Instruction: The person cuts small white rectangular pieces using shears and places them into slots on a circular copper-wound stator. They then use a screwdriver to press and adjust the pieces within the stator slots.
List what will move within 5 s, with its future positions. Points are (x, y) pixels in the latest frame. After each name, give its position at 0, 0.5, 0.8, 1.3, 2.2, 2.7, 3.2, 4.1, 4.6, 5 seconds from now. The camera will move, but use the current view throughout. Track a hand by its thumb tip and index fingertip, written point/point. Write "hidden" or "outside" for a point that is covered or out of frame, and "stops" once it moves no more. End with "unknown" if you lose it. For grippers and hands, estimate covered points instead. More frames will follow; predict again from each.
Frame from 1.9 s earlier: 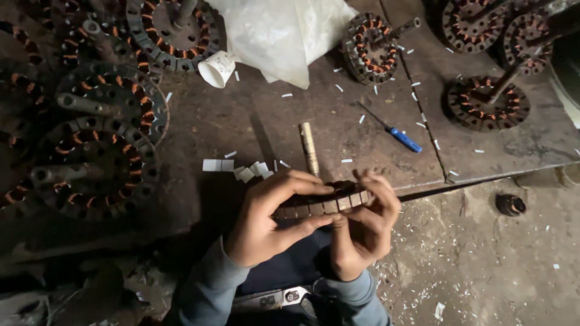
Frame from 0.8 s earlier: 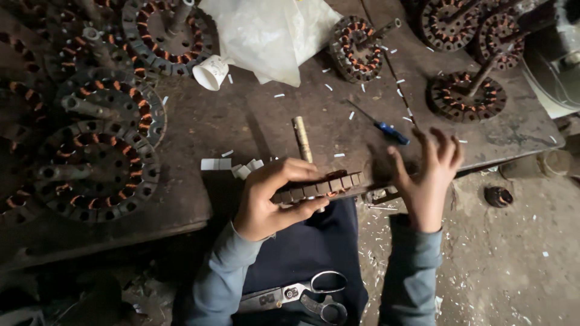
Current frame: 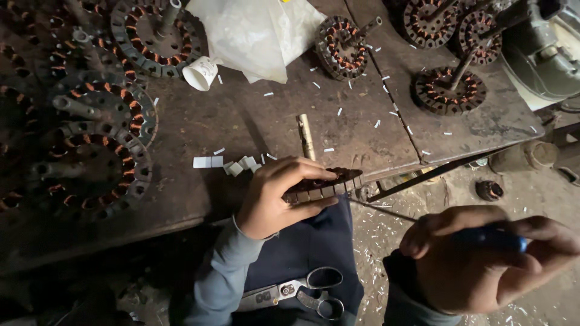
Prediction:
copper-wound stator with pale shaft: (322, 187) (321, 185) (323, 185) (326, 183) (330, 184) (329, 187) (328, 176) (334, 146) stops
blue-handled screwdriver: (444, 230) (397, 208) (408, 204) (467, 214) (434, 194) (385, 227) (458, 139) (379, 132) stops
left hand: (331, 202)/(327, 175) (331, 202)/(329, 171) (332, 201)/(327, 174) (336, 196)/(329, 174) (339, 198)/(331, 176) (338, 202)/(333, 179) (333, 187)/(325, 162) (346, 156)/(332, 132) stops
right hand: (532, 259)/(528, 213) (437, 216)/(456, 204) (445, 205)/(461, 195) (523, 224)/(553, 194) (487, 198)/(500, 180) (382, 229)/(388, 216) (487, 155)/(499, 150) (238, 211)/(224, 188) (185, 231)/(178, 202) (178, 229)/(168, 187)

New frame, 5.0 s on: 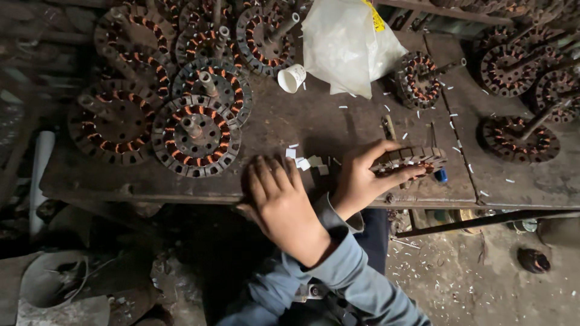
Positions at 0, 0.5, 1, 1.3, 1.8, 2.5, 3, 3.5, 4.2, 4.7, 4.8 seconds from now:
copper-wound stator with pale shaft: (409, 162) (410, 162) (411, 162) (408, 161) (413, 165) (411, 167) (407, 182) (411, 187) stops
small white rectangular piece: hidden hidden hidden hidden hidden hidden (432, 218) (429, 210) (420, 213) hidden hidden
left hand: (412, 171)/(403, 148) (416, 173)/(405, 151) (415, 170)/(407, 151) (416, 171)/(409, 148) (421, 173)/(412, 152) (413, 177)/(409, 157) (413, 196)/(413, 173) (415, 202)/(416, 177) (416, 203)/(422, 178) stops
right hand: (252, 202)/(255, 162) (284, 206)/(276, 180) (301, 182)/(301, 162) (297, 196)/(304, 161) (298, 195)/(302, 169) (304, 186)/(312, 181) (451, 213)/(456, 208) (446, 208)/(459, 206) (442, 212)/(449, 207) (437, 204)/(440, 207) (436, 205)/(438, 210)

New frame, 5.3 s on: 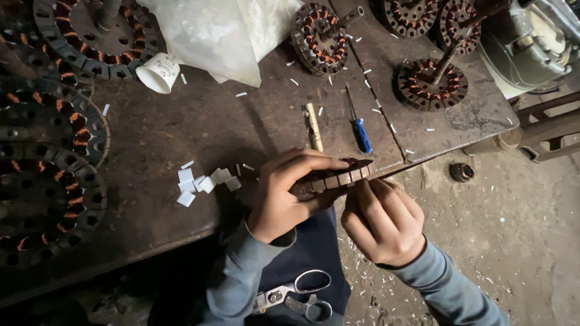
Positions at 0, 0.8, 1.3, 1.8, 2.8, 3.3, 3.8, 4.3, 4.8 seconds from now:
copper-wound stator with pale shaft: (331, 177) (328, 184) (330, 193) (320, 205) (328, 198) (323, 208) (320, 194) (315, 185) (322, 177)
blue-handled screwdriver: (358, 121) (358, 121) (358, 121) (358, 121) (358, 121) (358, 121) (358, 121) (358, 121) (441, 198)
left hand: (339, 192)/(339, 165) (333, 199)/(336, 170) (334, 213)/(333, 180) (330, 225)/(324, 203) (315, 217)/(328, 196) (329, 238)/(319, 205) (314, 212)/(304, 186) (317, 202)/(312, 171) (334, 192)/(325, 164)
right hand: (354, 203)/(354, 199) (358, 217)/(351, 198) (357, 211)/(367, 194) (324, 223)/(345, 194) (343, 214)/(348, 199) (326, 236)/(345, 194) (317, 223)/(365, 195) (366, 167)/(383, 152) (483, 190)/(484, 183)

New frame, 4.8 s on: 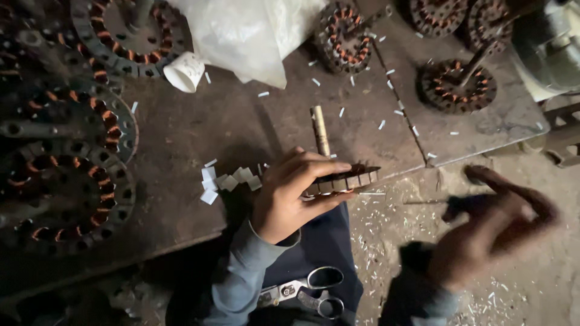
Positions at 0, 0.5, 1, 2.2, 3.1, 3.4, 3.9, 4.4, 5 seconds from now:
copper-wound stator with pale shaft: (337, 179) (339, 187) (341, 189) (348, 192) (347, 193) (352, 192) (350, 189) (351, 191) (355, 189)
blue-handled screwdriver: (458, 204) (456, 224) (442, 233) (437, 235) (437, 270) (427, 261) (371, 237) (395, 257) (385, 231)
left hand: (349, 195)/(341, 167) (346, 204)/(331, 176) (351, 210)/(336, 185) (354, 218)/(357, 188) (357, 219)/(359, 188) (361, 217)/(363, 187) (361, 222)/(363, 186) (365, 221)/(365, 188) (367, 214)/(368, 182)
right hand: (502, 198)/(503, 190) (547, 262)/(545, 221) (505, 257)/(455, 213) (492, 261)/(531, 242) (485, 298)/(504, 285) (453, 286)/(467, 276) (363, 259)/(375, 256) (416, 285)/(394, 248) (362, 268)/(389, 265)

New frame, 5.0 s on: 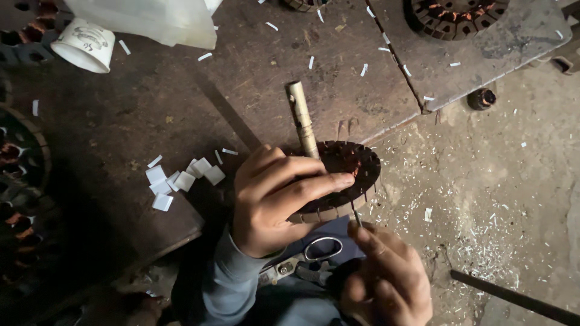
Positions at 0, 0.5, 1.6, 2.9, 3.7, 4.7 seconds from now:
copper-wound stator with pale shaft: (330, 182) (331, 179) (327, 184) (341, 198) (340, 200) (328, 141)
blue-handled screwdriver: (370, 249) (363, 245) (439, 246) (437, 248) (447, 135) hidden
left hand: (348, 212)/(346, 173) (350, 211)/(346, 172) (334, 209)/(343, 176) (337, 218)/(355, 188) (350, 218)/(346, 188) (347, 151)/(310, 127)
right hand: (348, 275)/(379, 277) (348, 293)/(370, 276) (423, 236)/(432, 226) (417, 247)/(428, 236) (447, 145)/(453, 127) (210, 268)/(176, 241)

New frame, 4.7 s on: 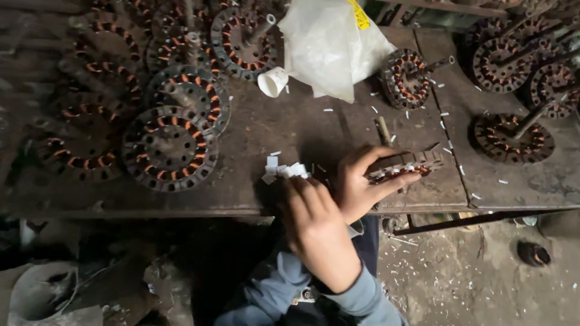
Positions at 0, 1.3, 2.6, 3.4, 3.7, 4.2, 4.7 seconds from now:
copper-wound stator with pale shaft: (403, 167) (425, 186) (433, 199) (436, 198) (437, 199) (429, 202) (415, 213)
left hand: (414, 177)/(395, 155) (420, 198)/(421, 171) (422, 208)/(431, 183) (428, 214)/(444, 187) (431, 215)/(447, 188) (421, 216)/(438, 194) (423, 228)/(422, 199)
right hand: (296, 222)/(294, 187) (461, 222)/(476, 205) (465, 238)/(465, 218) (446, 228)/(460, 229) (434, 234)/(446, 223) (445, 239)/(449, 219) (408, 235)/(438, 198)

